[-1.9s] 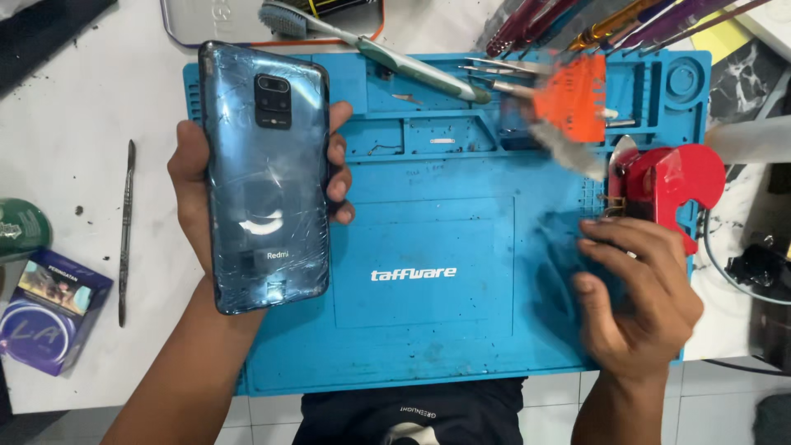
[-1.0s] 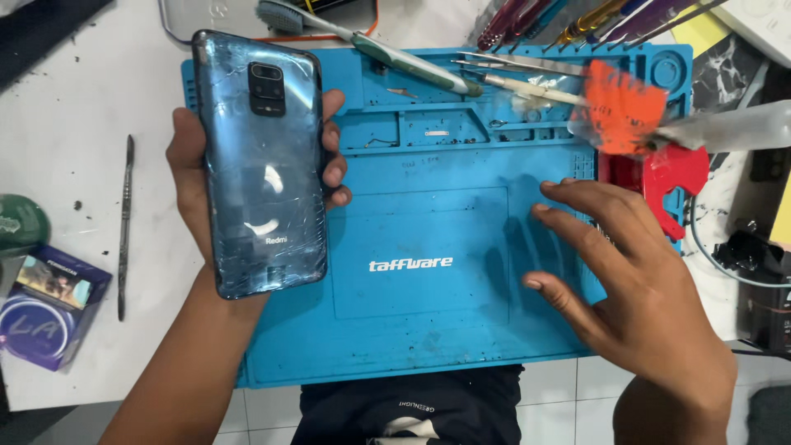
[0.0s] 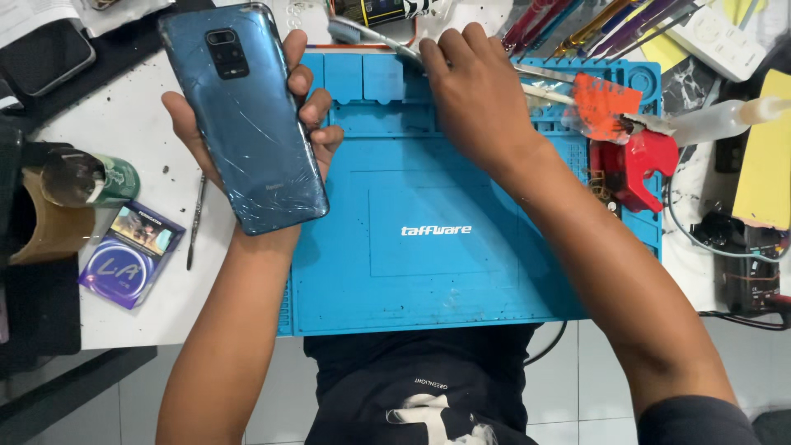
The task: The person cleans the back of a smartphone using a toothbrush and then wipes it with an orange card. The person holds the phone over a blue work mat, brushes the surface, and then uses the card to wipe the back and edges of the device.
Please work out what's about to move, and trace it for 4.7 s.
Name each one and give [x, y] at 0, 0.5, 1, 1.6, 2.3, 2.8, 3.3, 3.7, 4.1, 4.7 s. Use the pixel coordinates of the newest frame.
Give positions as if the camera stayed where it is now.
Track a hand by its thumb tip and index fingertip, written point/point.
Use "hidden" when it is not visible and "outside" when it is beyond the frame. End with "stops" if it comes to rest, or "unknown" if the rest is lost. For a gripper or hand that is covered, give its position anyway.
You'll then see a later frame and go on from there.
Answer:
blue Redmi smartphone with cracked back: [247, 119] [265, 115] [249, 120] [178, 116] [181, 111] [183, 111] [200, 111] [229, 99] [244, 115] [266, 141]
green and white toothbrush: [410, 53] [537, 230] [494, 222] [376, 262] [362, 197] [364, 204] [370, 261] [409, 422] [446, 280] outside
left hand: [168, 102]/[302, 39] [190, 93]/[315, 41] [175, 107]/[289, 46] [96, 106]/[191, 36] [93, 99]/[203, 14] [95, 100]/[202, 20] [119, 92]/[216, 48] [155, 85]/[266, 36] [170, 89]/[263, 63] [194, 103]/[259, 84]
right hand: [449, 75]/[431, 45] [557, 274]/[557, 229] [514, 253]/[505, 216] [418, 270]/[389, 252] [382, 205]/[360, 182] [390, 205]/[366, 197] [414, 266]/[406, 278] [425, 406]/[424, 418] [470, 300]/[447, 269] outside

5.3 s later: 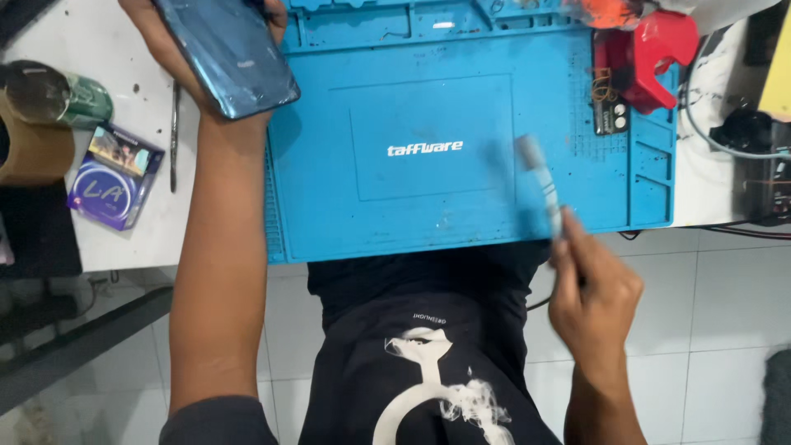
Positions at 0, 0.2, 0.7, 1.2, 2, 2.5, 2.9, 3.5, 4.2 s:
blue Redmi smartphone with cracked back: [227, 43] [230, 39] [244, 45] [262, 50] [242, 15] [235, 24] [233, 26] [240, 21] [254, 13]
green and white toothbrush: [555, 216] [447, 336] [395, 364] [404, 287] [459, 354] [614, 277] [555, 287] [620, 226] [630, 175]
right hand: [566, 242]/[565, 211] [468, 354]/[457, 362] [409, 374]/[377, 349] [439, 311]/[407, 298] [477, 370]/[457, 337] [615, 300]/[625, 272] [559, 310]/[568, 280] [626, 255]/[625, 224] [633, 205]/[641, 175]

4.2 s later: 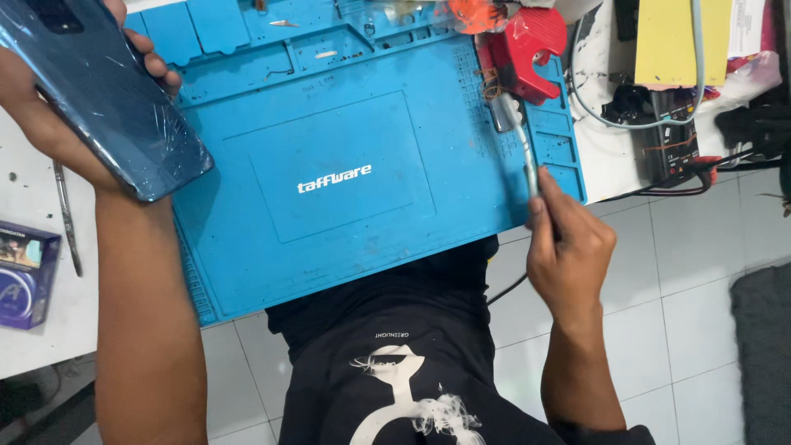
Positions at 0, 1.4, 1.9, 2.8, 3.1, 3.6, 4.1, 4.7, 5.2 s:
blue Redmi smartphone with cracked back: [101, 91] [101, 85] [94, 88] [92, 84] [85, 82] [97, 82] [106, 89] [116, 111] [116, 112]
green and white toothbrush: [530, 171] [436, 198] [444, 166] [386, 150] [376, 161] [493, 153] [522, 201] [475, 242] [452, 222]
left hand: [9, 73]/[120, 8] [2, 59]/[126, 9] outside/[117, 10] outside/[116, 2] outside/[109, 6] outside/[124, 2] outside/[123, 17] [16, 74]/[116, 42] [9, 78]/[114, 37]
right hand: [539, 198]/[540, 169] [455, 220]/[438, 197] [461, 186]/[448, 159] [408, 170]/[399, 142] [393, 185]/[383, 152] [503, 173]/[503, 144] [532, 227]/[531, 198] [489, 269]/[480, 243] [481, 258]/[465, 242]

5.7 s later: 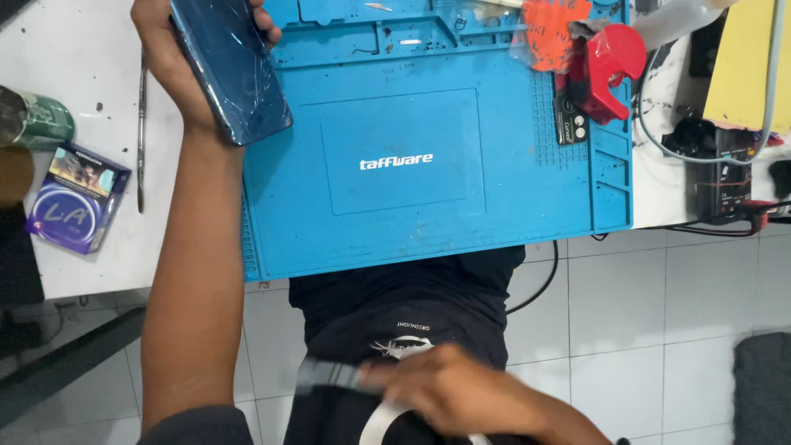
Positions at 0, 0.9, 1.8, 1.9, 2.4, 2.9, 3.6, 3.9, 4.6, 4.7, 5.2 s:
blue Redmi smartphone with cracked back: [229, 54] [230, 55] [223, 50] [213, 45] [199, 41] [202, 35] [183, 29] [180, 35] [163, 36] [167, 37] [132, 40]
green and white toothbrush: [371, 379] [373, 366] [359, 162] [338, 219] [412, 130] [471, 144] [438, 125] [381, 120] [383, 121] [362, 174] [338, 211]
left hand: outside [165, 1]/outside outside outside outside outside outside outside [70, 3]/outside [81, 2]/outside [77, 10]/outside
right hand: [395, 395]/[375, 398] [381, 376]/[359, 371] [367, 181]/[342, 163] [348, 237]/[329, 233] [417, 155]/[396, 141] [477, 162]/[469, 132] [441, 146]/[433, 113] [380, 155]/[371, 115] [385, 152]/[372, 117] [364, 192]/[340, 168] [338, 217]/[322, 224]

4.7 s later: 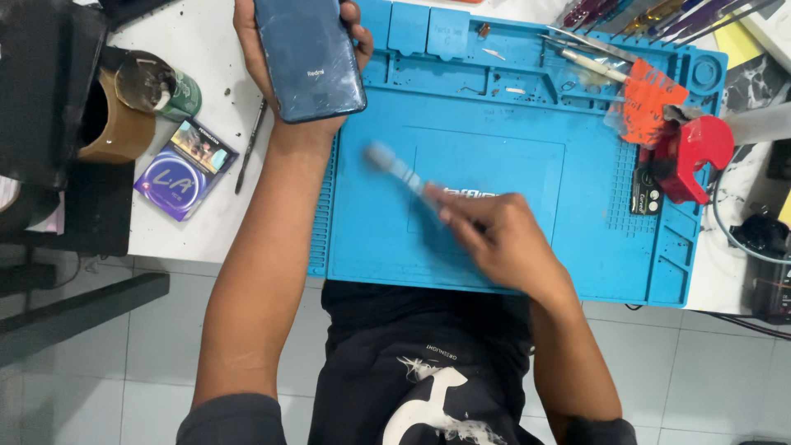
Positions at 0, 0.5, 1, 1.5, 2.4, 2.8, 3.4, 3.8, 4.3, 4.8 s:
blue Redmi smartphone with cracked back: [309, 43] [278, 39] [297, 38] [295, 38] [377, 57] [416, 76] [426, 56] [488, 60] [486, 69] [510, 77]
green and white toothbrush: [429, 197] [403, 226] [451, 132] [471, 161] [584, 55] [606, 22] stops
worn orange plastic card: [648, 103] [648, 103] [648, 103] [648, 103] [648, 103] [648, 103] [648, 103] [648, 103] [648, 103] [649, 58]
left hand: outside [241, 4]/outside outside outside outside/[424, 12] [394, 30]/[451, 31] [408, 5]/[462, 13] [483, 8]/[525, 22] [500, 27]/[523, 16] [515, 55]/[548, 22]
right hand: [445, 217]/[426, 190] [426, 238]/[406, 240] [467, 159]/[458, 116] [492, 181]/[471, 152] [634, 29]/[643, 12] [467, 149]/[472, 152] [463, 126]/[484, 133] [565, 80]/[554, 70] [601, 39]/[592, 58] [685, 63]/[669, 57]

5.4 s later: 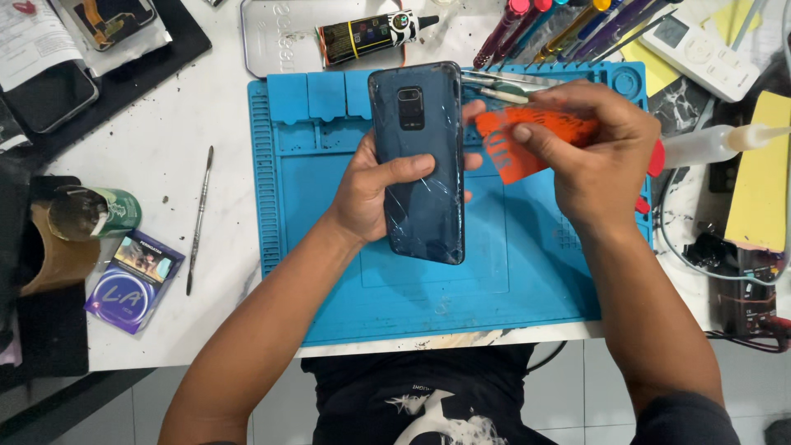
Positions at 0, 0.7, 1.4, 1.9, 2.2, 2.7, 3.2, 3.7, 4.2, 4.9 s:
blue Redmi smartphone with cracked back: [419, 162] [415, 147] [424, 172] [439, 184] [418, 169] [435, 185] [436, 185] [434, 188] [409, 172] [433, 183]
worn orange plastic card: [534, 137] [577, 103] [472, 75] [482, 90] [455, 71] [480, 91] [482, 91] [481, 91] [453, 78] [478, 86]
left hand: [433, 163]/[453, 97] [436, 140]/[440, 91] [437, 177]/[461, 141] [453, 193]/[471, 157] [429, 175]/[447, 137] [454, 196]/[475, 150] [456, 196]/[476, 154] [460, 204]/[466, 149] [418, 176]/[433, 135] [453, 198]/[465, 150]
right hand: [516, 123]/[543, 103] [538, 123]/[545, 107] [490, 143]/[491, 139] [500, 159]/[506, 145] [500, 145]/[486, 129] [507, 156]/[505, 145] [490, 159]/[498, 163] [485, 150]/[487, 155] [478, 157]/[478, 138] [500, 138]/[501, 160]

